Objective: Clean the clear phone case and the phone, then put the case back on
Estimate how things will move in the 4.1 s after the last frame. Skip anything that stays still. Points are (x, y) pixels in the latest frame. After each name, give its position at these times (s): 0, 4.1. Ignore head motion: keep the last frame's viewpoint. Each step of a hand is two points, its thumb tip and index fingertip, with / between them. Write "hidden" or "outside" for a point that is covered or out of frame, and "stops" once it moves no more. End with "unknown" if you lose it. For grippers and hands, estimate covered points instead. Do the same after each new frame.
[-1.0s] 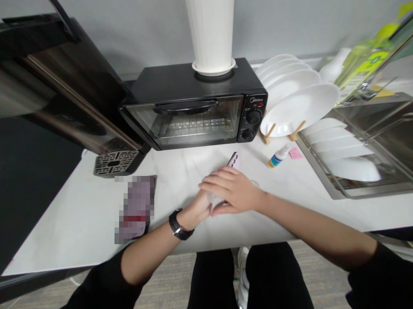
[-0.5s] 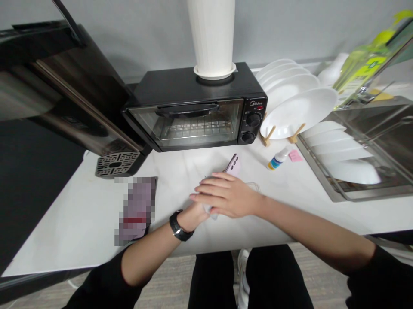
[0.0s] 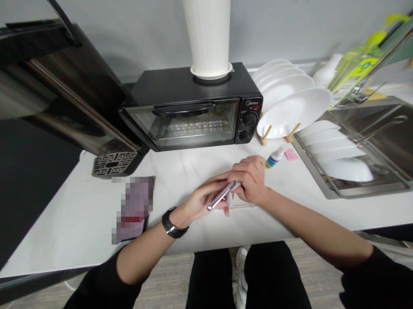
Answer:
right hand: (232, 192)/(224, 179) (232, 201)/(225, 197)

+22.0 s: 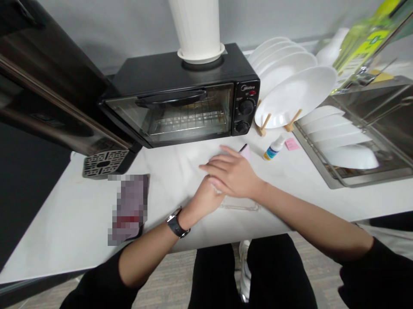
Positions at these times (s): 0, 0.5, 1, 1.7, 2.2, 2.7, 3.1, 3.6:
lilac smartphone: (224, 174) (222, 173) (219, 173) (225, 181) (222, 186) (225, 178) (226, 173) (227, 176)
small white cleaning wipe: hidden (213, 194) (237, 165) (237, 184) (232, 179) (226, 175) (223, 172) (223, 172)
right hand: (211, 179)/(204, 172) (207, 189)/(201, 175) (239, 156)/(220, 149) (238, 182)/(221, 166) (225, 195)/(201, 180) (216, 191)/(183, 196) (225, 171)/(209, 160) (228, 172)/(217, 166)

